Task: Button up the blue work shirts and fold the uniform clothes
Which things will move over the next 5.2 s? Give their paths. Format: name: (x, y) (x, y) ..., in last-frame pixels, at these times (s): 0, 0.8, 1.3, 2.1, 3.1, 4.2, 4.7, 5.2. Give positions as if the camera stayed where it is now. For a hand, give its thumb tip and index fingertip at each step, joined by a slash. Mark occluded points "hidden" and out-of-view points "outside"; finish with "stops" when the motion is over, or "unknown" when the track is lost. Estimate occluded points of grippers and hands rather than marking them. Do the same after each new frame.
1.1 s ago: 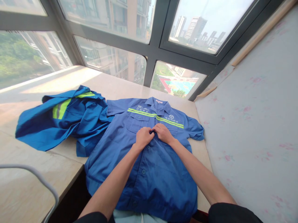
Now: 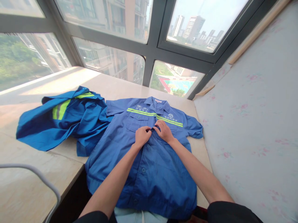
blue short-sleeved work shirt with chest logos: (146, 154) (146, 155) (146, 154) (146, 155) (147, 155) (150, 139) (151, 134) (151, 131)
left hand: (150, 131)/(152, 129) (150, 129)/(151, 130) (150, 128)/(151, 130) (148, 128)/(150, 130) (151, 133)/(151, 127) (154, 115)/(155, 116) (153, 111)/(155, 112) (154, 110)/(154, 112)
right hand: (155, 127)/(154, 126) (152, 132)/(152, 132) (151, 131)/(152, 131) (151, 131)/(152, 132) (159, 130)/(156, 124) (160, 116)/(155, 112) (157, 110)/(152, 110) (158, 110)/(155, 111)

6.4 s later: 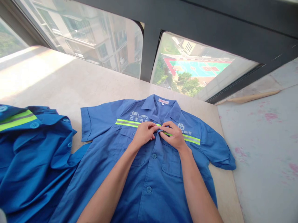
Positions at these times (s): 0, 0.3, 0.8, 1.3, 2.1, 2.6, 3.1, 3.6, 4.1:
left hand: (157, 127)/(159, 130) (163, 134)/(159, 130) (155, 132)/(159, 131) (158, 131)/(160, 129) (163, 136)/(160, 132) (156, 133)/(160, 135) stops

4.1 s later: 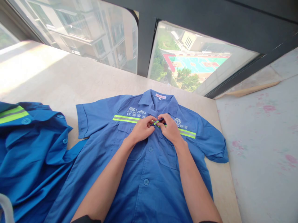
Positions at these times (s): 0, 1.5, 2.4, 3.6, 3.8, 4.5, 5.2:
left hand: (152, 128)/(158, 122) (153, 130)/(156, 121) (155, 129)/(155, 120) (156, 121)/(153, 125) (155, 121)/(152, 125) (154, 123)/(156, 125) (154, 126)/(155, 126)
right hand: (159, 123)/(157, 119) (158, 124)/(154, 125) (157, 122)/(155, 124) (157, 125)/(158, 128) stops

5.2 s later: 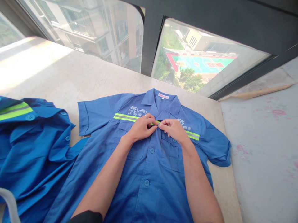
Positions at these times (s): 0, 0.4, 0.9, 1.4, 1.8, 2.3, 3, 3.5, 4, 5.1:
left hand: (157, 127)/(158, 126) (156, 128)/(160, 125) (155, 128)/(160, 126) (155, 126)/(157, 126) (155, 124)/(156, 123) (155, 123)/(156, 122) (154, 124)/(156, 122) (154, 123)/(154, 121) (154, 123)/(154, 118) (149, 132)/(150, 119)
right hand: (159, 126)/(159, 128) (159, 125)/(161, 129) (160, 126)/(161, 128) (160, 126)/(161, 128) (161, 126)/(162, 126) (157, 126)/(161, 127) (168, 122)/(170, 113) (169, 120)/(171, 112) (171, 120)/(172, 113) (151, 176)/(155, 158)

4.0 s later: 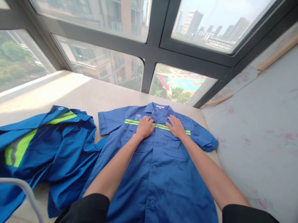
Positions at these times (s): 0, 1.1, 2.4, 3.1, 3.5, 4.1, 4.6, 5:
blue short-sleeved work shirt with chest logos: (155, 158) (155, 158) (149, 161) (150, 163) (150, 164) (151, 173) stops
left hand: (155, 125)/(154, 122) (152, 132)/(151, 123) (165, 145)/(163, 136) stops
right hand: (167, 123)/(167, 118) (157, 165)/(158, 151) (207, 144)/(208, 139) (207, 132)/(210, 132) (203, 133)/(202, 133) (175, 143)/(175, 134) (177, 145)/(179, 137) (177, 145)/(179, 137)

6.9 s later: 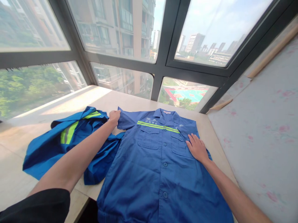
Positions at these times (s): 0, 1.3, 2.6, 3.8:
darker blue uniform garment with reflective stripe: (72, 141) (72, 141) (53, 147) (57, 143)
left hand: (121, 110)/(121, 112) (149, 124)/(145, 117) (98, 144)/(104, 141) (125, 131)/(127, 131)
right hand: (187, 141)/(188, 135) (187, 141)/(188, 135) (188, 141)/(189, 135) (141, 117)/(145, 113)

